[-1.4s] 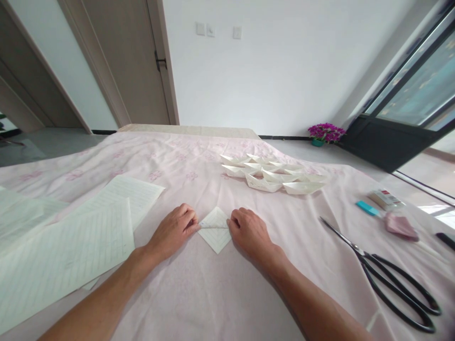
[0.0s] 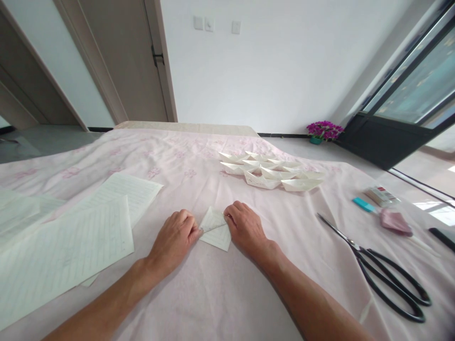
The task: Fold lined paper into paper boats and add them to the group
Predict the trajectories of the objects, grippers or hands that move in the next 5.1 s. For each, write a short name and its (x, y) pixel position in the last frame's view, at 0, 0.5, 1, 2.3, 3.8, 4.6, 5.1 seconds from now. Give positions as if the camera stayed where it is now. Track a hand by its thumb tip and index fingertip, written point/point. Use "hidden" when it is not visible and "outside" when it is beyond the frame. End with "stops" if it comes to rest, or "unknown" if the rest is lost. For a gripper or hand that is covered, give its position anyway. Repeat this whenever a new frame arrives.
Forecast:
left hand: (199, 230)/(194, 234) (202, 231)/(200, 233) (203, 224)/(199, 230) (200, 216)/(196, 222) (213, 239)/(226, 224) (191, 216)/(205, 214) (185, 238)/(201, 224)
right hand: (229, 216)/(228, 220) (226, 216)/(229, 222) (225, 213)/(230, 221) (229, 213)/(231, 220) (233, 221)/(236, 211) (233, 234)/(213, 218) (225, 233)/(209, 224)

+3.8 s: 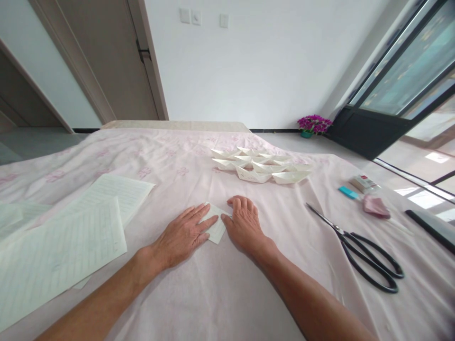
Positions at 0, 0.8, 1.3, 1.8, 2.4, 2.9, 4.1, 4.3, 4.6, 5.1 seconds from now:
folded lined paper boat: (215, 224) (205, 222) (204, 223) (205, 222) (211, 224) (216, 227) (212, 215) (211, 218) (210, 216) (207, 213)
left hand: (207, 233)/(219, 218) (183, 212)/(197, 209) (179, 234)/(195, 220) (180, 239)/(191, 230) (212, 246)/(209, 218) (210, 216)/(213, 217) (196, 216)/(201, 217) (199, 221)/(201, 225) (198, 226)/(202, 227) (186, 222)/(193, 223)
right hand: (226, 215)/(229, 205) (226, 227)/(206, 213) (219, 227)/(203, 219) (218, 228)/(205, 221) (223, 224)/(215, 224) (234, 222)/(228, 222) (224, 211)/(222, 214) (223, 218)/(223, 219) (224, 221)/(224, 224) (223, 211)/(225, 217)

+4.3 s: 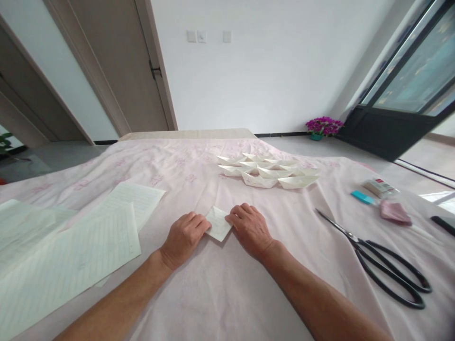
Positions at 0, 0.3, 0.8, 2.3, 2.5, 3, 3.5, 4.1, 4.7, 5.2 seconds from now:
left hand: (206, 226)/(208, 230) (205, 231)/(209, 232) (194, 227)/(201, 228) (199, 222)/(198, 228) (198, 221)/(197, 228) (198, 219)/(198, 224) (199, 221)/(202, 220) (206, 234)/(216, 223) (207, 236)/(217, 222) (191, 241)/(203, 226)
right hand: (229, 223)/(230, 224) (230, 226)/(230, 229) (230, 216)/(231, 222) (234, 215)/(233, 219) (235, 214)/(234, 218) (234, 215)/(234, 218) (234, 215)/(233, 217) (228, 217)/(230, 216) (226, 220)/(227, 215) (236, 219)/(233, 214)

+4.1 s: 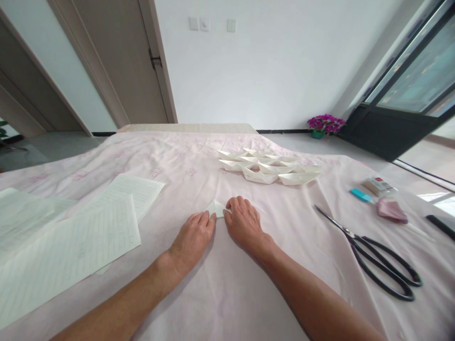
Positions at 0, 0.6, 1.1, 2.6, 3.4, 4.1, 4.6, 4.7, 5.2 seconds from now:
left hand: (205, 227)/(215, 216) (207, 229)/(216, 215) (190, 233)/(202, 219) (200, 216)/(200, 199) (204, 212)/(205, 201) (211, 219)/(205, 200) (204, 220)/(202, 197) (204, 219)/(202, 198) (205, 218)/(204, 209)
right hand: (228, 211)/(230, 210) (226, 214)/(226, 209) (235, 213)/(232, 208) (230, 217)/(228, 213) (220, 215)/(221, 196) (225, 219)/(219, 197) (223, 215)/(220, 195) (221, 215)/(221, 194) (224, 218)/(214, 200)

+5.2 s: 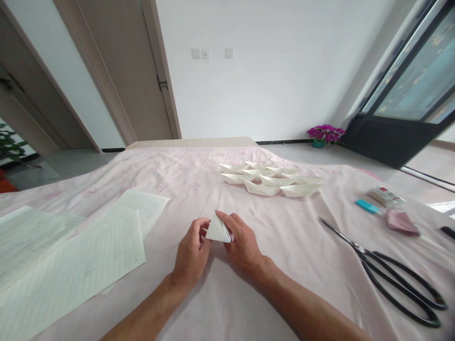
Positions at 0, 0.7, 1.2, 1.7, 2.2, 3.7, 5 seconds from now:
folded lined paper boat: (219, 229) (218, 234) (216, 237) (218, 233) (217, 234) (214, 234) (214, 220)
left hand: (209, 233)/(208, 224) (204, 232)/(207, 228) (202, 235)/(209, 233) (208, 238)/(215, 237) (207, 248)/(218, 241) (210, 260)/(218, 256) (205, 222)/(201, 222)
right hand: (227, 234)/(217, 214) (231, 231)/(225, 224) (224, 235)/(219, 232) (225, 241)/(220, 240) (224, 244)/(220, 241) (215, 231)/(219, 219) (224, 208)/(219, 213)

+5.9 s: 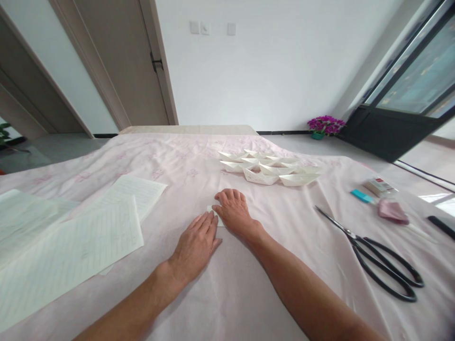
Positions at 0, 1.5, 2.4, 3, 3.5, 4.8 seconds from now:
left hand: (218, 236)/(220, 218) (206, 217)/(208, 207) (197, 214)/(202, 214) (206, 214)/(207, 206) (205, 212)/(209, 204) (193, 203)/(198, 204)
right hand: (215, 206)/(217, 199) (222, 224)/(223, 209) (224, 210)/(220, 214) (221, 210)/(216, 210) (216, 211)/(212, 206) (228, 202)/(224, 201)

